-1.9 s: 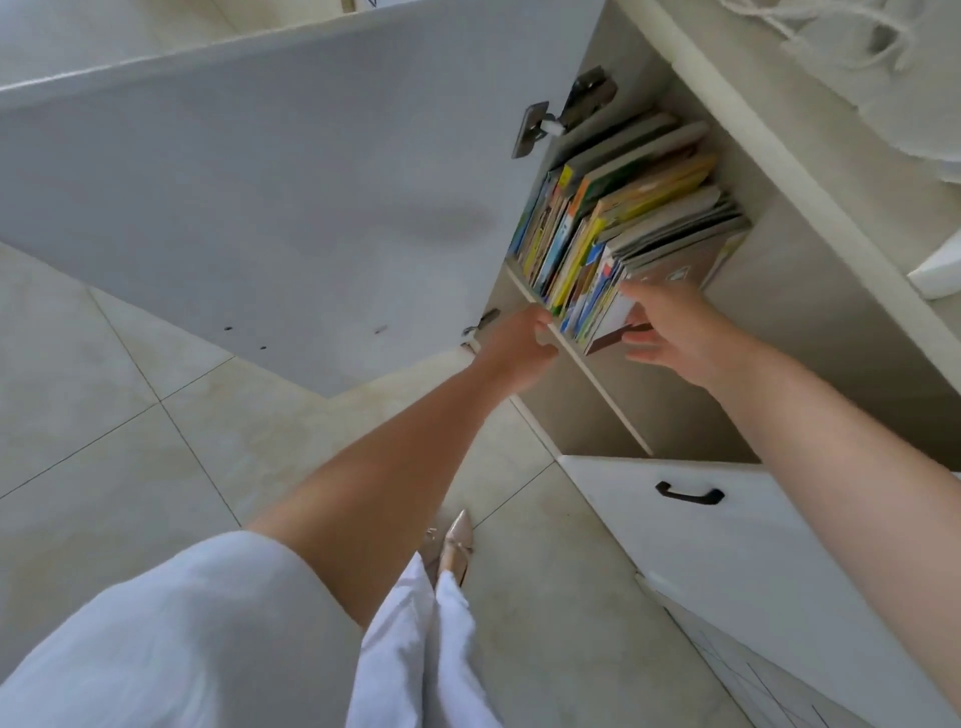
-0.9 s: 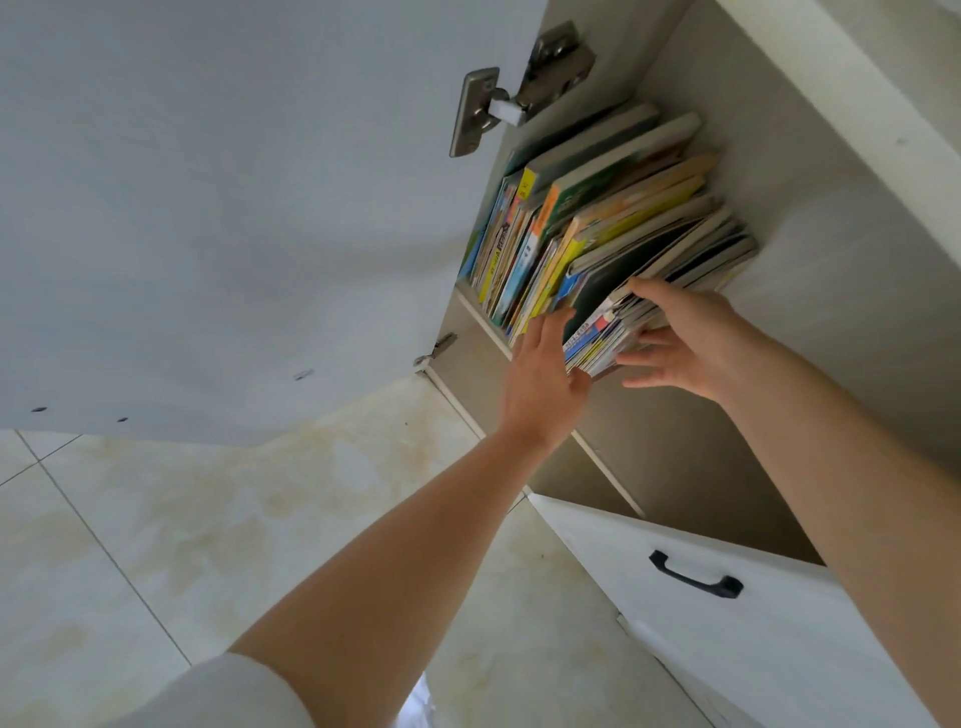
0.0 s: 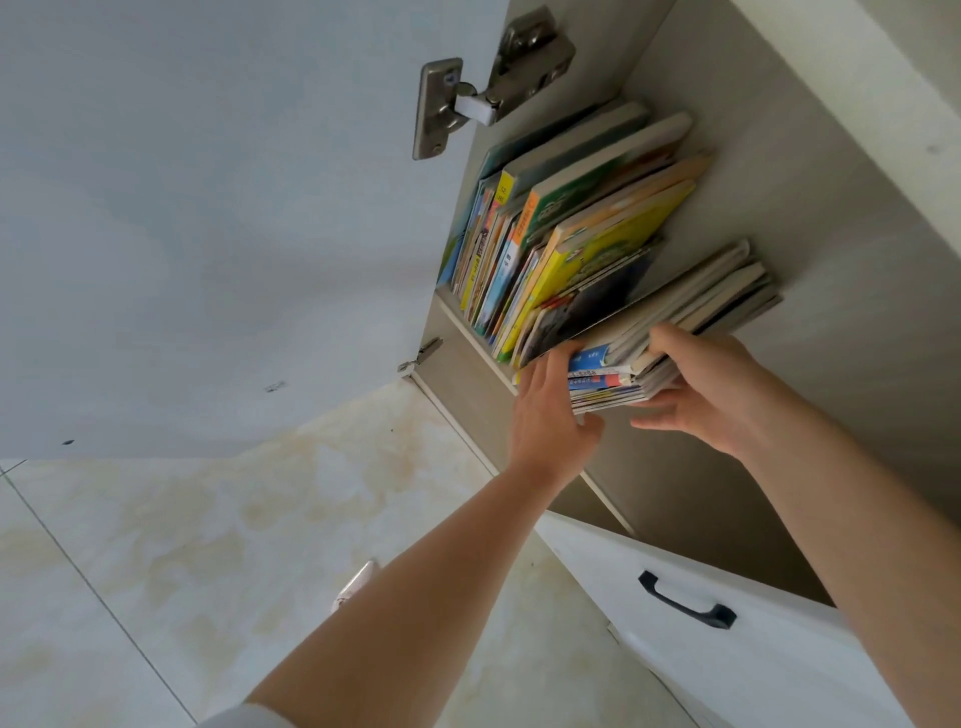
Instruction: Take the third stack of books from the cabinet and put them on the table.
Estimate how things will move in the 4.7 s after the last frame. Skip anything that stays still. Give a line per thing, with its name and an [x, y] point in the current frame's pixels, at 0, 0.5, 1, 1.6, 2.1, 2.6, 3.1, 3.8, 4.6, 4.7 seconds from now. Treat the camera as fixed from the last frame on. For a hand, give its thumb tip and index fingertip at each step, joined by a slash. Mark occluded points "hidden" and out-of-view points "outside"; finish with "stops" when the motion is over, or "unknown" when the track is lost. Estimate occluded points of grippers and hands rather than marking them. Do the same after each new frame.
stack of books with brown frog cover: [668, 330] [666, 320] [667, 318] [641, 346] [630, 332] [635, 351] [572, 368] [528, 392] [455, 543] [409, 662]
left hand: [597, 415]/[581, 347] [594, 410]/[567, 346] [605, 389]/[582, 341] [585, 417]/[562, 362] [588, 410]/[538, 333] [577, 418]/[562, 370] [503, 435]/[498, 382] [471, 425]/[460, 388] [345, 638]/[347, 546] outside/[289, 595]
right hand: [640, 356]/[624, 348] [613, 306]/[637, 331] [631, 321]/[635, 340] [617, 364]/[620, 378] [612, 354]/[616, 364] [600, 369]/[605, 370] [642, 397]/[619, 399] [581, 439]/[588, 363] [553, 584]/[576, 476] [543, 636]/[574, 525]

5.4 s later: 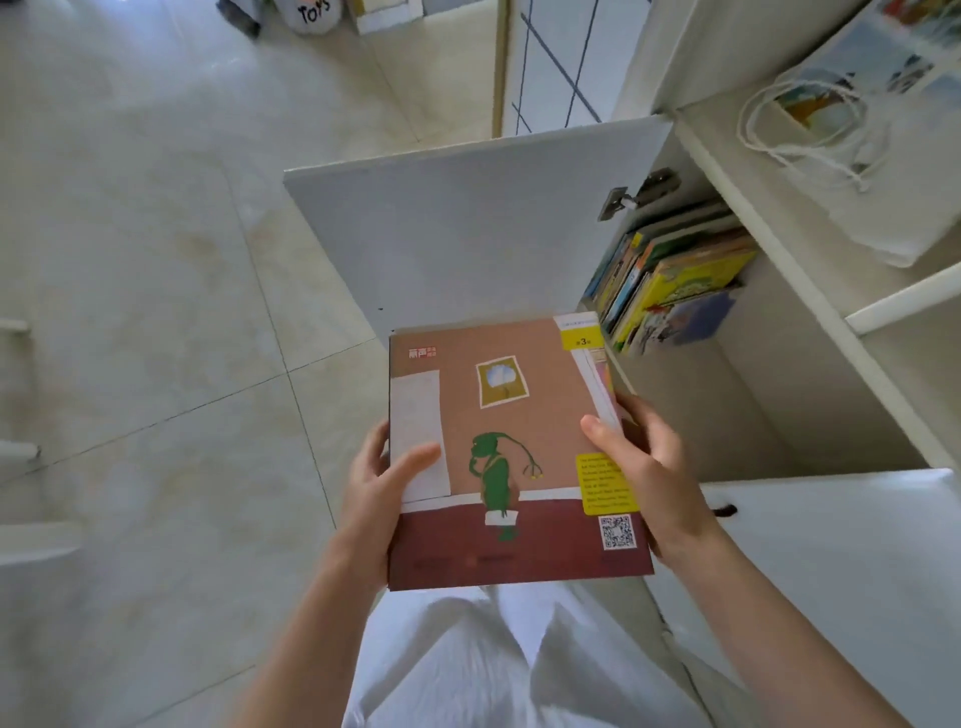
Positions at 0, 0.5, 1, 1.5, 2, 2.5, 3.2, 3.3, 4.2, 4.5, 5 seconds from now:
stack of books with brown frog cover: [510, 450] [371, 604] outside outside outside outside outside outside outside outside outside
left hand: [442, 449]/[425, 415] [310, 664]/[227, 614] outside outside outside outside outside outside outside outside outside
right hand: [582, 418]/[583, 390] [421, 531]/[409, 455] outside outside outside outside outside outside outside outside outside

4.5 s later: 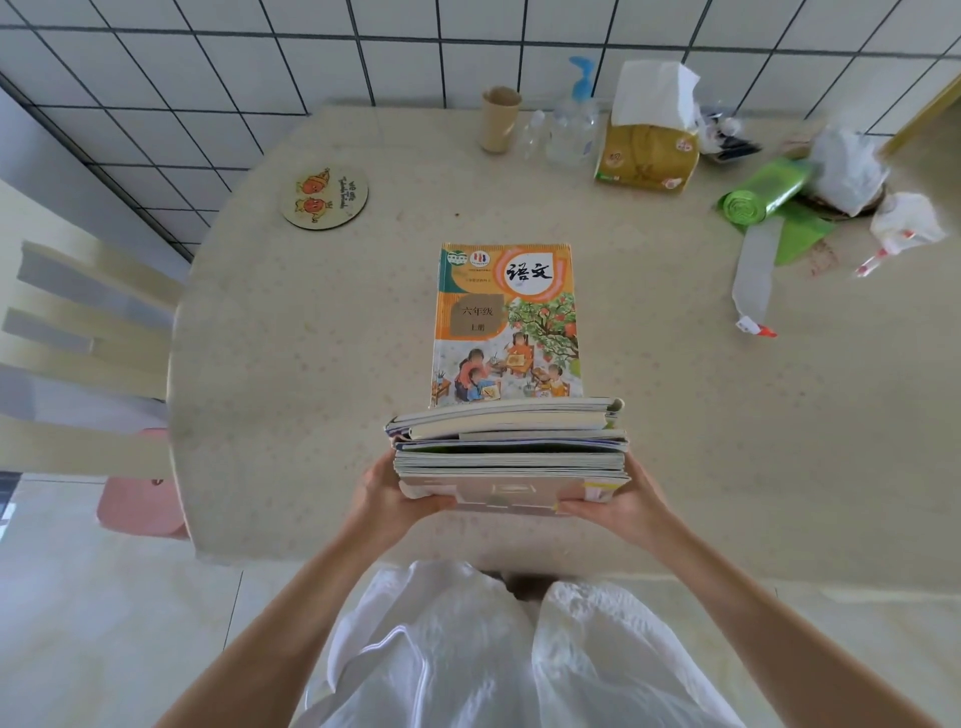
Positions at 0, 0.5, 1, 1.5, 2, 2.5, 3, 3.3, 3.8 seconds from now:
stack of books with brown frog cover: [509, 456] [513, 463] [530, 376] [516, 336] [512, 315] [512, 331] [501, 329] stops
left hand: [461, 498]/[443, 450] [460, 506]/[443, 461] [454, 412]/[448, 355] [466, 335]/[457, 329] [461, 303]/[447, 292] [460, 327]/[449, 318] [471, 328]/[451, 327] [489, 322]/[449, 323] [476, 303]/[456, 246]
right hand: [559, 510]/[576, 442] [573, 519]/[580, 460] [590, 412]/[595, 356] [562, 346]/[576, 351] [562, 326]/[569, 333] [560, 340]/[563, 345] [540, 331]/[562, 322] [545, 327]/[553, 327] [626, 381]/[667, 357]

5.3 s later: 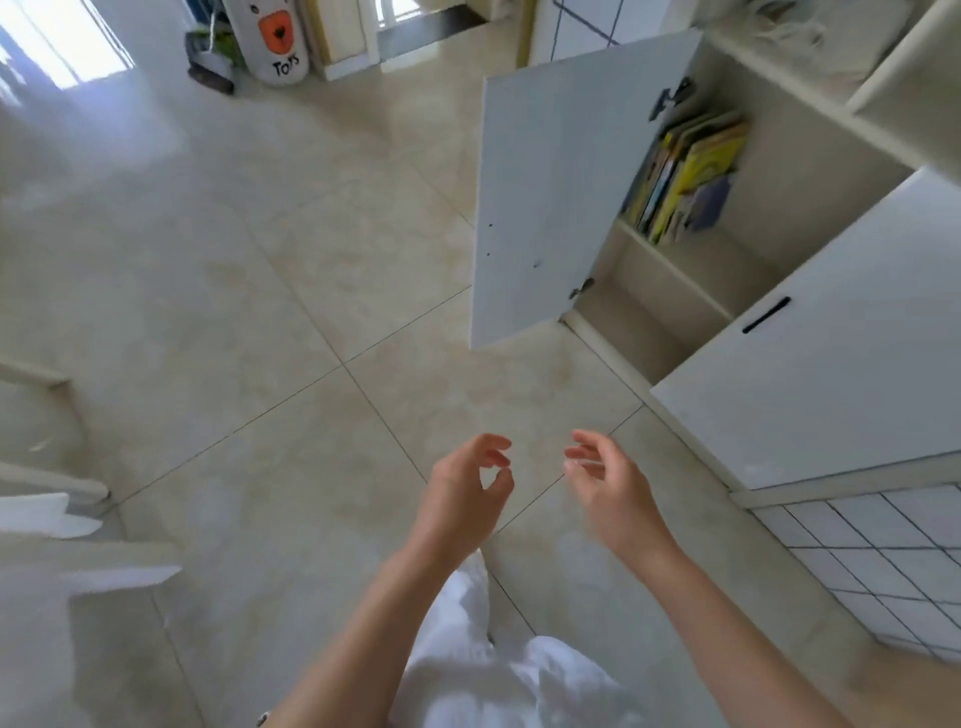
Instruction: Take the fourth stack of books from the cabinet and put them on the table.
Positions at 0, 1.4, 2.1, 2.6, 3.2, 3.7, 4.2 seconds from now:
stack of books with blue and yellow covers: [700, 183] [700, 183] [713, 177] [722, 184] [737, 189] stops
left hand: [507, 472]/[514, 450] [675, 214]/[681, 204] [686, 197]/[681, 175] [690, 212]/[691, 184] [711, 206]/[705, 186] stops
right hand: [570, 460]/[571, 435] [729, 180]/[725, 182] [704, 144]/[699, 158] [719, 161]/[708, 165] [724, 172]/[714, 176] stops

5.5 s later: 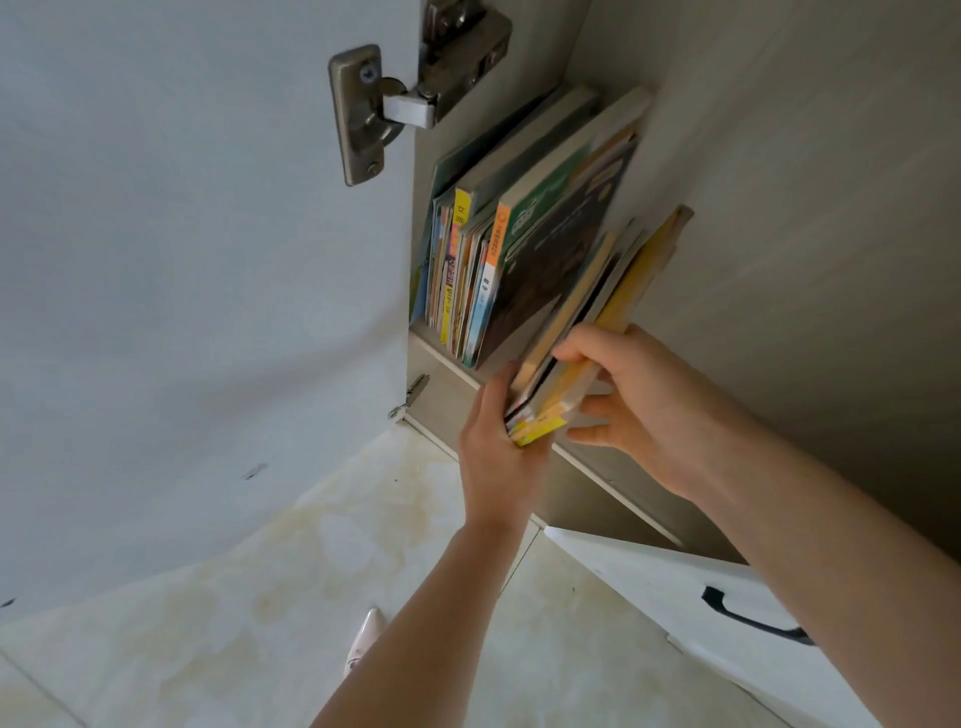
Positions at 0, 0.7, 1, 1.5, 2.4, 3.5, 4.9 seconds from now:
stack of books with blue and yellow covers: [595, 323] [498, 467] [436, 639] hidden hidden hidden hidden
left hand: [553, 409]/[525, 361] [496, 539]/[460, 484] [375, 697]/[386, 592] unknown
right hand: [538, 357]/[551, 350] [622, 459]/[627, 404] [579, 542]/[586, 513] outside unknown

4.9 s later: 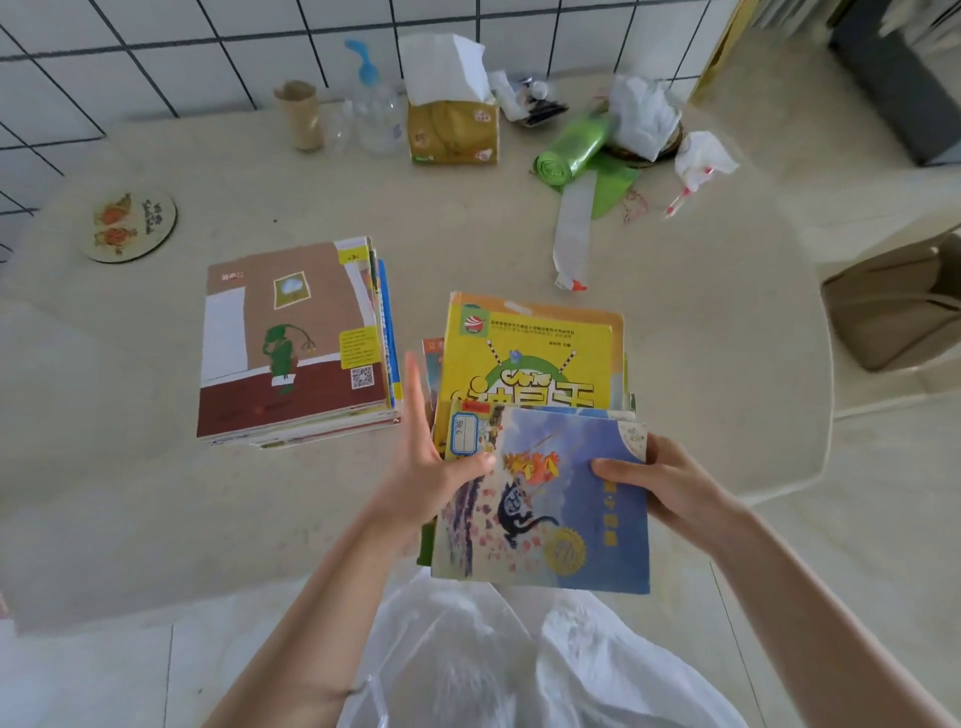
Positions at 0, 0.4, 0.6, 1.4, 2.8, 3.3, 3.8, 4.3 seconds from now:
stack of books with blue and yellow covers: [538, 447] [550, 381] [528, 387] [532, 420] [478, 331] [473, 326] stops
left hand: [500, 455]/[418, 347] [526, 425]/[495, 378] [505, 429]/[480, 386] [485, 447]/[462, 387] [465, 344]/[411, 349] [459, 353]/[397, 338] [491, 369]/[459, 327] [549, 437]/[558, 415]
right hand: [591, 476]/[582, 452] [612, 413]/[623, 375] [586, 403]/[598, 368] [581, 423]/[565, 387] [511, 344]/[518, 341] [525, 339]/[531, 318] [568, 372]/[569, 346] [612, 449]/[610, 424]

